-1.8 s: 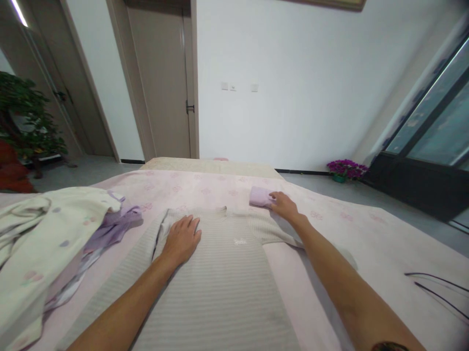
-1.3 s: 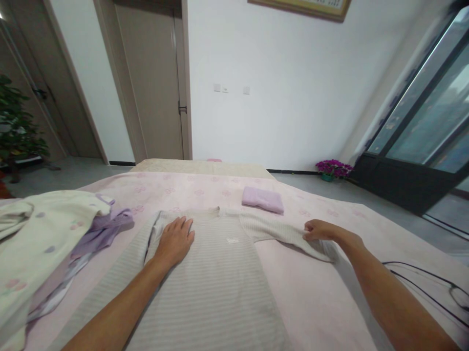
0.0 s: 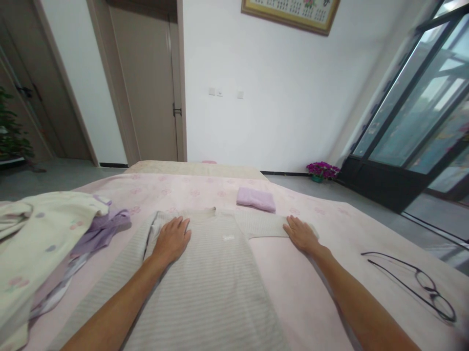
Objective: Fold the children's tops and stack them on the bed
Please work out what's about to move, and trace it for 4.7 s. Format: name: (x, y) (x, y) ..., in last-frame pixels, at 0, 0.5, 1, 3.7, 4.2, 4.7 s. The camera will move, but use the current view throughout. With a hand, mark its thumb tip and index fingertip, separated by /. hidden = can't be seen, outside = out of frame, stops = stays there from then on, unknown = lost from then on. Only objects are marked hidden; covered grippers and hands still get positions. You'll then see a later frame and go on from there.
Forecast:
grey striped long-sleeve top: (205, 276) (205, 276) (205, 276) (195, 281) stops
pile of cream and purple clothes: (48, 247) (48, 247) (48, 247) outside outside outside
left hand: (188, 230)/(188, 221) (188, 230)/(188, 220) (189, 230)/(188, 220) (101, 240)/(107, 233) (61, 243)/(75, 238) (56, 254)/(51, 252)
right hand: (287, 229)/(285, 222) (223, 220)/(224, 210) (211, 225)/(220, 214) (215, 229)/(220, 217) stops

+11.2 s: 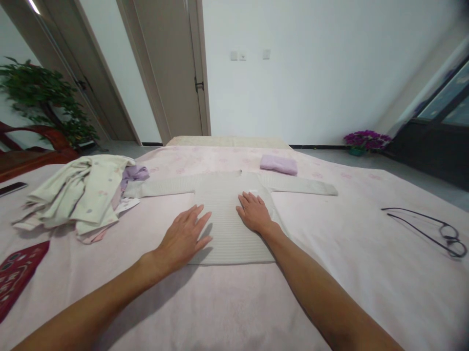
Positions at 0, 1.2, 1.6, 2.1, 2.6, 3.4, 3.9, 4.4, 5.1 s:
left hand: (206, 236)/(209, 215) (220, 206)/(218, 195) (221, 205)/(218, 195) (221, 206)/(219, 195) (207, 193)/(210, 191) (161, 187)/(155, 188) (157, 182)/(153, 180) (166, 179)/(168, 173) (206, 193)/(205, 185)
right hand: (238, 207)/(239, 196) (237, 191)/(242, 183) (245, 182)/(248, 175) stops

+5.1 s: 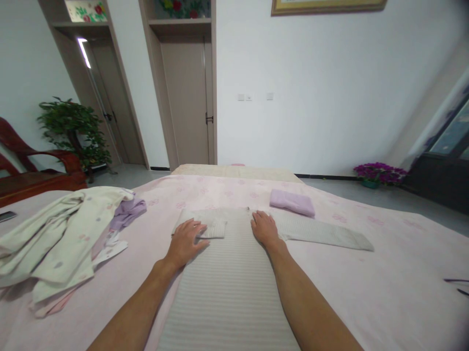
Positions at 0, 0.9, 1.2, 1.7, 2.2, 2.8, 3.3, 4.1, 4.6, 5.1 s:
grey striped long-sleeve top: (229, 267) (230, 268) (231, 268) (230, 269) (231, 270) (241, 278) (251, 276) (248, 259) (249, 256) (248, 264)
left hand: (205, 239)/(206, 227) (211, 237)/(215, 232) (211, 238)/(215, 232) (201, 235)/(205, 230) (186, 256)/(188, 254) (171, 322)/(175, 315) (216, 321)/(225, 316) (219, 220)/(222, 228) (217, 213)/(218, 216) (218, 214)/(216, 215)
right hand: (254, 220)/(253, 214) (225, 226)/(224, 225) (223, 228)/(223, 221) (232, 215)/(231, 217) (224, 225)/(224, 226) (255, 196)/(255, 194) (271, 178)/(273, 177) (228, 300)/(215, 300) (229, 299)/(218, 296) (216, 345)/(214, 330)

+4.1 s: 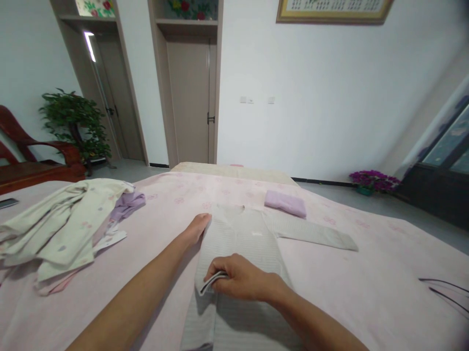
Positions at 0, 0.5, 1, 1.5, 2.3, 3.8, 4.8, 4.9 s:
left hand: (215, 215)/(217, 223) (213, 209)/(214, 213) (214, 211)/(212, 212) (214, 210)/(213, 208) (207, 222)/(212, 218) (206, 209)/(211, 206) (228, 227)/(228, 218) (231, 231)/(228, 219)
right hand: (219, 285)/(207, 284) (220, 283)/(210, 280) (205, 325)/(205, 312) (200, 328)/(207, 319) (230, 281)/(221, 284) (198, 321)/(207, 319) (196, 322)/(194, 277) (196, 322)/(194, 277)

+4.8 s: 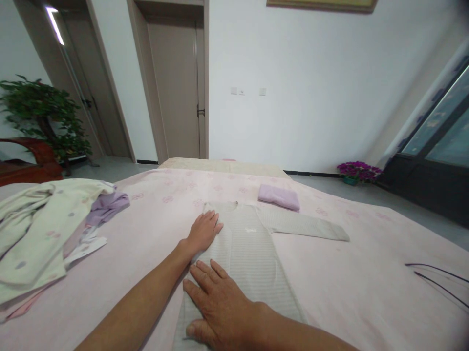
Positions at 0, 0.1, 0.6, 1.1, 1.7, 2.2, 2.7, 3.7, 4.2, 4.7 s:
grey striped long-sleeve top: (236, 257) (236, 257) (236, 257) (236, 257) (236, 257) (236, 257) (236, 257) (236, 263) (235, 265) (233, 267)
left hand: (222, 225)/(221, 215) (224, 229)/(221, 216) (225, 224)/(220, 211) (218, 215)/(213, 206) (234, 245)/(234, 229) (234, 249)/(235, 231) (233, 248)/(235, 232) (226, 230)/(230, 222) (218, 225)/(219, 220) (204, 209)/(207, 207)
right hand: (186, 337)/(184, 284) (186, 338)/(184, 284) (185, 336)/(184, 283) (192, 317)/(186, 287) (192, 326)/(185, 317) (193, 343)/(185, 337) (242, 232)/(235, 226) (296, 208)/(297, 205) (264, 231)/(263, 218) (288, 289)/(280, 262)

